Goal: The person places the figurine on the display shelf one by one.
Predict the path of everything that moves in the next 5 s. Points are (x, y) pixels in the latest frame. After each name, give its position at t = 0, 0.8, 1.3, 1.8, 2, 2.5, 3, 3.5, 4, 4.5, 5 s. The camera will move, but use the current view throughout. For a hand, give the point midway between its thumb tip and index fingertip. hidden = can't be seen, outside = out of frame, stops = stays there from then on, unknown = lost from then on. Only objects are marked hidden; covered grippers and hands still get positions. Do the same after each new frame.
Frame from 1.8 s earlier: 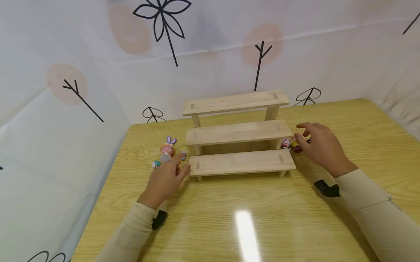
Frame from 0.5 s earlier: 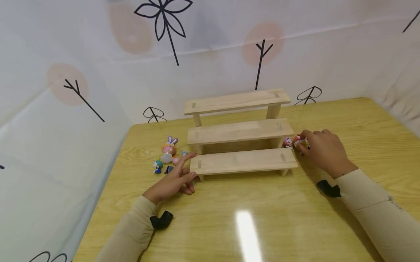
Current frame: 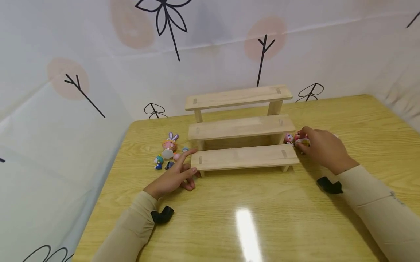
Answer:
pink bear ice-cream figurine: (301, 139) (301, 141) (303, 139) (306, 131) (309, 128) (304, 116) (278, 114) (247, 116) (231, 119) (219, 119) (207, 121)
right hand: (306, 142) (304, 138) (306, 138) (310, 128) (313, 124) (309, 114) (284, 111) (252, 113) (235, 117) (223, 116) (209, 119)

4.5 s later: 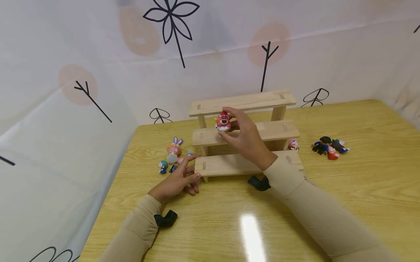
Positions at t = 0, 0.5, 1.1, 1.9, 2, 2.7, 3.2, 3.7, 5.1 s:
pink bear ice-cream figurine: (223, 124) (211, 126) (207, 126) stops
right hand: (226, 121) (213, 124) (209, 125) (212, 125) (215, 124) (252, 148) (300, 145) (317, 131) (300, 147)

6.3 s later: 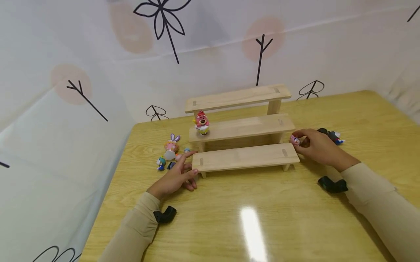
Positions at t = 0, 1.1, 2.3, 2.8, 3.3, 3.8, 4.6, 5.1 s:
small pink and purple cat figurine: (296, 140) (302, 136) (314, 118) (296, 117) (264, 117) (241, 122) (224, 123) (221, 124)
right hand: (299, 140) (304, 136) (318, 116) (300, 115) (267, 115) (242, 121) (225, 122) (222, 123)

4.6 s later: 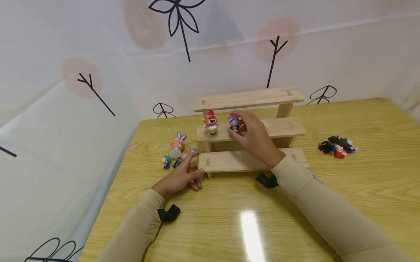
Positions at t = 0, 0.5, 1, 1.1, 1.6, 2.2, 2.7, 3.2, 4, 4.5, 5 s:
right hand: (235, 123) (232, 124) (232, 124) (231, 124) (234, 122) (234, 121) (242, 124) (253, 136) (291, 142) (323, 131) (341, 127)

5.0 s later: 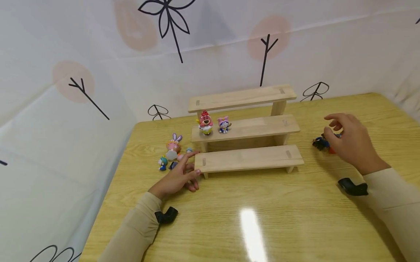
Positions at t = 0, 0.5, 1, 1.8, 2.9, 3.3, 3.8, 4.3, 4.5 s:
black-haired figurine in blue top: (321, 143) (321, 143) (319, 142) (315, 139) (315, 132) (304, 133) (282, 132) (265, 130) (260, 129)
right hand: (333, 124) (329, 131) (326, 137) (323, 136) (323, 126) (312, 125) (289, 125) (270, 124) (265, 123)

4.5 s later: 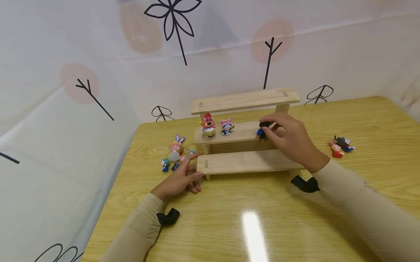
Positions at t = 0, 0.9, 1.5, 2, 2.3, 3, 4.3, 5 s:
black-haired figurine in blue top: (263, 132) (251, 128) (246, 126) stops
right hand: (268, 126) (254, 122) (248, 120) (248, 120) (250, 119) (288, 127) (350, 130) (350, 138)

